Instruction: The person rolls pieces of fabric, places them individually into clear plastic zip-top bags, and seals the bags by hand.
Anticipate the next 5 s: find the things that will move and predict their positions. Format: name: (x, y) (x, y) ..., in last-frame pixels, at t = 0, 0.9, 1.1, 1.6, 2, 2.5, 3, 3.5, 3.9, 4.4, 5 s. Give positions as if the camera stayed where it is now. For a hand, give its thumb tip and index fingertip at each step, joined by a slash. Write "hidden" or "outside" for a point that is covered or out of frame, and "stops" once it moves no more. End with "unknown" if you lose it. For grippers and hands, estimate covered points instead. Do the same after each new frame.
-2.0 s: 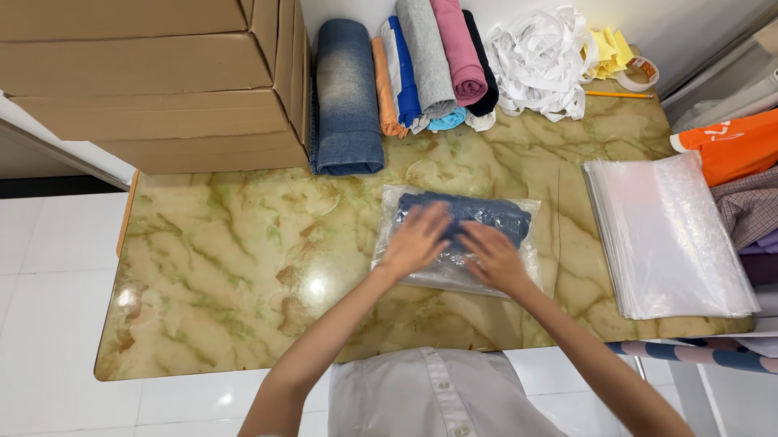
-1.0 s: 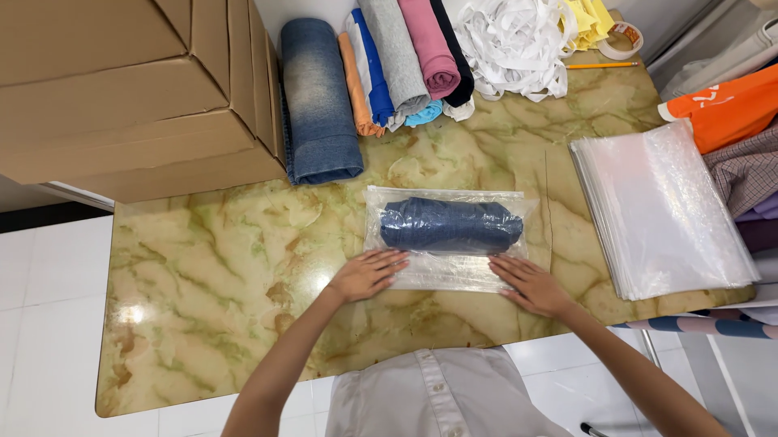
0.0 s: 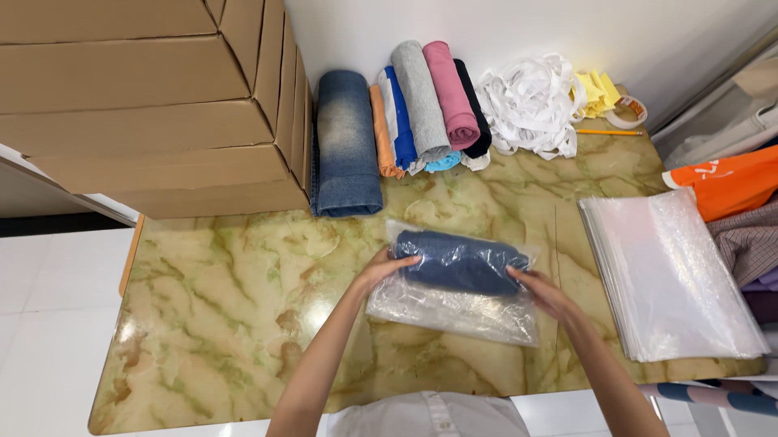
blue fabric roll in clear plastic bag: (458, 277) (272, 251) (264, 248) (255, 250) stops
clear zip-top bag: hidden hidden hidden hidden hidden (676, 271) (439, 246) (401, 255) (373, 269) (365, 275) (353, 274)
left hand: (416, 260)/(398, 251) (226, 246)/(204, 242) (238, 237)/(198, 237) (394, 229)/(376, 216) (418, 240)/(422, 237) (415, 245)/(422, 245) (459, 247)/(442, 232) (331, 248)/(340, 250) (292, 240)/(285, 251) (431, 260)/(429, 260) (426, 250)/(426, 250)
right hand: (500, 262)/(512, 273) (325, 255)/(330, 234) (335, 248)/(345, 227) (542, 254)/(545, 243) (614, 277)/(623, 271) (646, 274)/(644, 273) (445, 258)/(438, 247) (485, 241)/(483, 243) (476, 270)/(478, 261) (433, 284)/(436, 279) (426, 307)/(440, 308)

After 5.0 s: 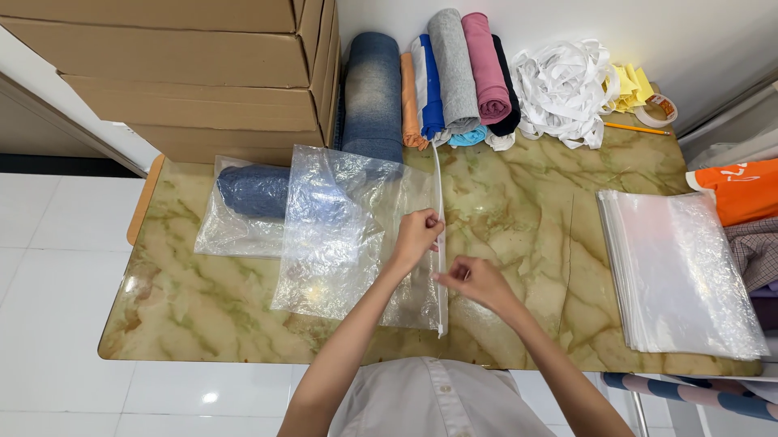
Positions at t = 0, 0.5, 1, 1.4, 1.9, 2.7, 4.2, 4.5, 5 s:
clear zip-top bag: (367, 240) (374, 242) (376, 240) (375, 239) (365, 233) (363, 244) (347, 236) stops
pink fabric roll: (485, 67) (485, 67) (485, 67) (485, 67) (485, 67) (485, 67) (485, 67) (483, 64) (505, 87)
left hand: (441, 225)/(441, 226) (451, 274)/(456, 269) (443, 262)/(445, 265) (440, 258)/(446, 258) (388, 240)/(392, 249) (401, 212)/(423, 240) (389, 182)/(384, 195) (393, 182)/(387, 194) (398, 184)/(392, 196)
right hand: (436, 280)/(450, 282) (456, 232)/(460, 241) (440, 255)/(454, 265) (445, 253)/(457, 263) (479, 189)/(485, 195) (448, 208)/(449, 213) (480, 79)/(507, 76) (468, 74)/(502, 71) (502, 103)/(522, 99)

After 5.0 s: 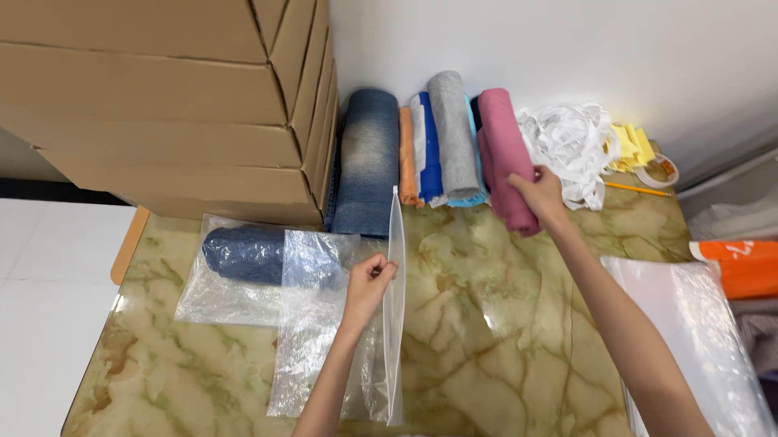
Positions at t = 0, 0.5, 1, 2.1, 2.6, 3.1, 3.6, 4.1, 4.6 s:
clear zip-top bag: (338, 325) (345, 340) (346, 351) (345, 347) (344, 342) (349, 346) (354, 346) (387, 337) (392, 341)
pink fabric roll: (508, 160) (491, 298) (509, 312) (496, 304) (495, 314) (478, 333) (474, 342) (557, 364) (527, 361)
left hand: (393, 265)/(387, 279) (401, 290)/(396, 304) (405, 301)/(399, 315) (406, 301)/(400, 315) (405, 304)/(400, 317) (413, 307)/(410, 322) (414, 305)/(412, 320) (480, 325)/(473, 329) (492, 322)/(488, 327)
right hand: (505, 177)/(526, 170) (492, 316)/(499, 292) (509, 326)/(527, 315) (486, 329)/(486, 297) (480, 312)/(491, 299) (456, 342)/(477, 317) (449, 354)/(479, 329) (558, 340)/(535, 354) (521, 348)/(514, 346)

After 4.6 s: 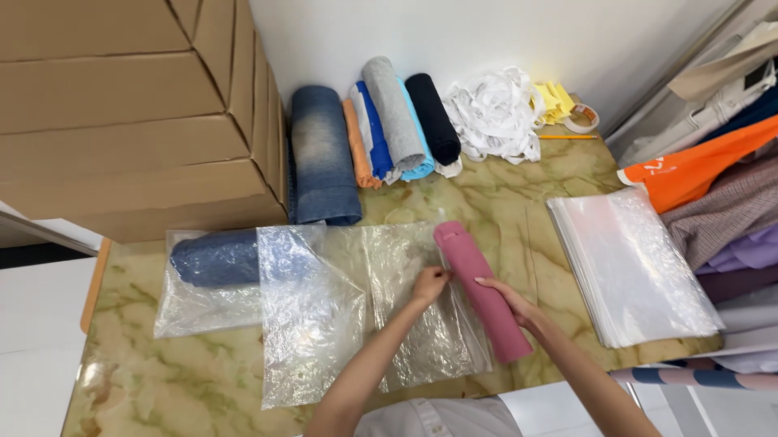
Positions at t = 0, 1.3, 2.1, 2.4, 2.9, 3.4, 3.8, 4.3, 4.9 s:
clear zip-top bag: (367, 311) (362, 295) (377, 299) (376, 291) (372, 287) (372, 292) (368, 294) (377, 295) (433, 292)
pink fabric roll: (483, 291) (427, 272) (408, 284) (406, 278) (391, 284) (388, 288) (383, 291) (380, 291) (427, 281)
left hand: (453, 273)/(451, 279) (455, 316)/(447, 324) (482, 289)/(483, 300) (443, 273)/(445, 272) (426, 276)/(415, 259) (439, 291)/(420, 271) (435, 300)/(415, 276) (423, 286)/(408, 263) (461, 266)/(448, 255)
right hand: (474, 281)/(474, 286) (425, 263)/(424, 272) (414, 285)/(407, 257) (413, 279)/(416, 258) (417, 282)/(419, 267) (449, 269)/(449, 267) (442, 280)/(463, 271) (463, 277)/(467, 281) (528, 286)/(532, 290)

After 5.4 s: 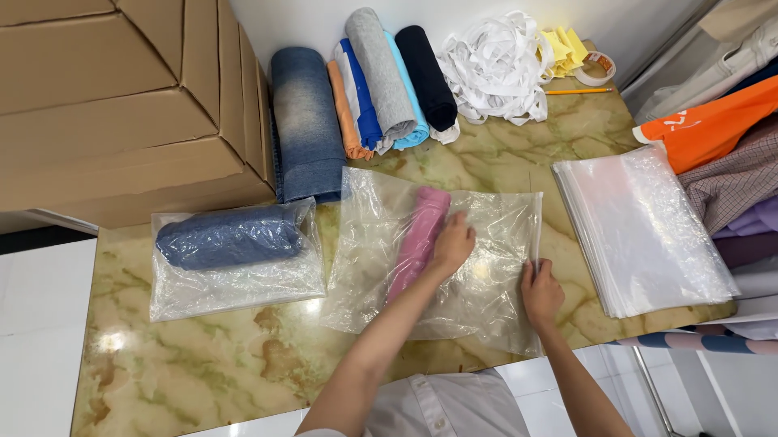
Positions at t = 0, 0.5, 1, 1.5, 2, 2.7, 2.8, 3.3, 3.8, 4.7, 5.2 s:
clear zip-top bag: (435, 262) (429, 257) (429, 257) (429, 257) (431, 263) (441, 266) (443, 266) (439, 265) (446, 265) (452, 262) (443, 264)
pink fabric roll: (416, 249) (406, 243) (386, 245) (368, 242) (360, 254) (361, 257) (360, 256) (359, 259) (359, 260) stops
left hand: (475, 234)/(468, 218) (466, 230)/(448, 205) (446, 241)/(440, 219) (430, 223)/(412, 201) (421, 248)/(410, 224) (421, 238)/(404, 218) (415, 237)/(400, 215) (412, 242)/(393, 218) (418, 241)/(397, 219) (425, 273)/(412, 251) (447, 298)/(438, 271)
right hand: (528, 263)/(538, 266) (525, 255)/(536, 267) (525, 254)/(535, 268) (524, 253)/(537, 267) (532, 254)/(541, 268) (532, 258)/(542, 263) (537, 255)/(544, 261) (536, 251)/(543, 259) (541, 251)/(550, 262) (541, 247)/(547, 255) (531, 269)/(548, 268)

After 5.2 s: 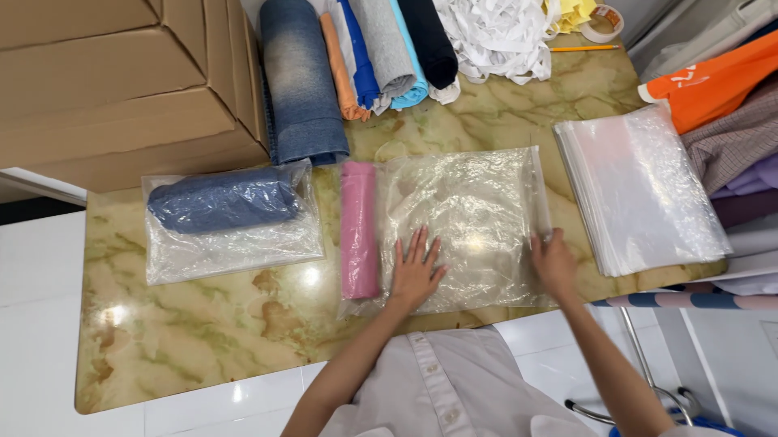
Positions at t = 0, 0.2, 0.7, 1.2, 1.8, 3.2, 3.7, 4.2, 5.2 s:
clear zip-top bag: (444, 232) (442, 230) (451, 235) (439, 239) (432, 243) (419, 241) (445, 223) (451, 213) (431, 207)
pink fabric roll: (359, 229) (359, 229) (359, 229) (359, 229) (359, 229) (359, 229) (359, 229) (364, 235) (374, 253)
left hand: (449, 265)/(439, 238) (452, 279)/(448, 245) (442, 241)/(439, 223) (432, 157)/(425, 121) (442, 161)/(443, 168) (349, 136)/(353, 140) (406, 126)/(390, 105) (378, 186)/(376, 170) (381, 150)/(369, 148)
right hand: (532, 236)/(550, 236) (534, 244)/(549, 245) (531, 209)/(540, 203) (482, 225)/(482, 214) (444, 173)/(448, 174) (519, 243)/(530, 254) (574, 213)/(572, 223) (586, 205)/(583, 212) (486, 243)/(486, 246)

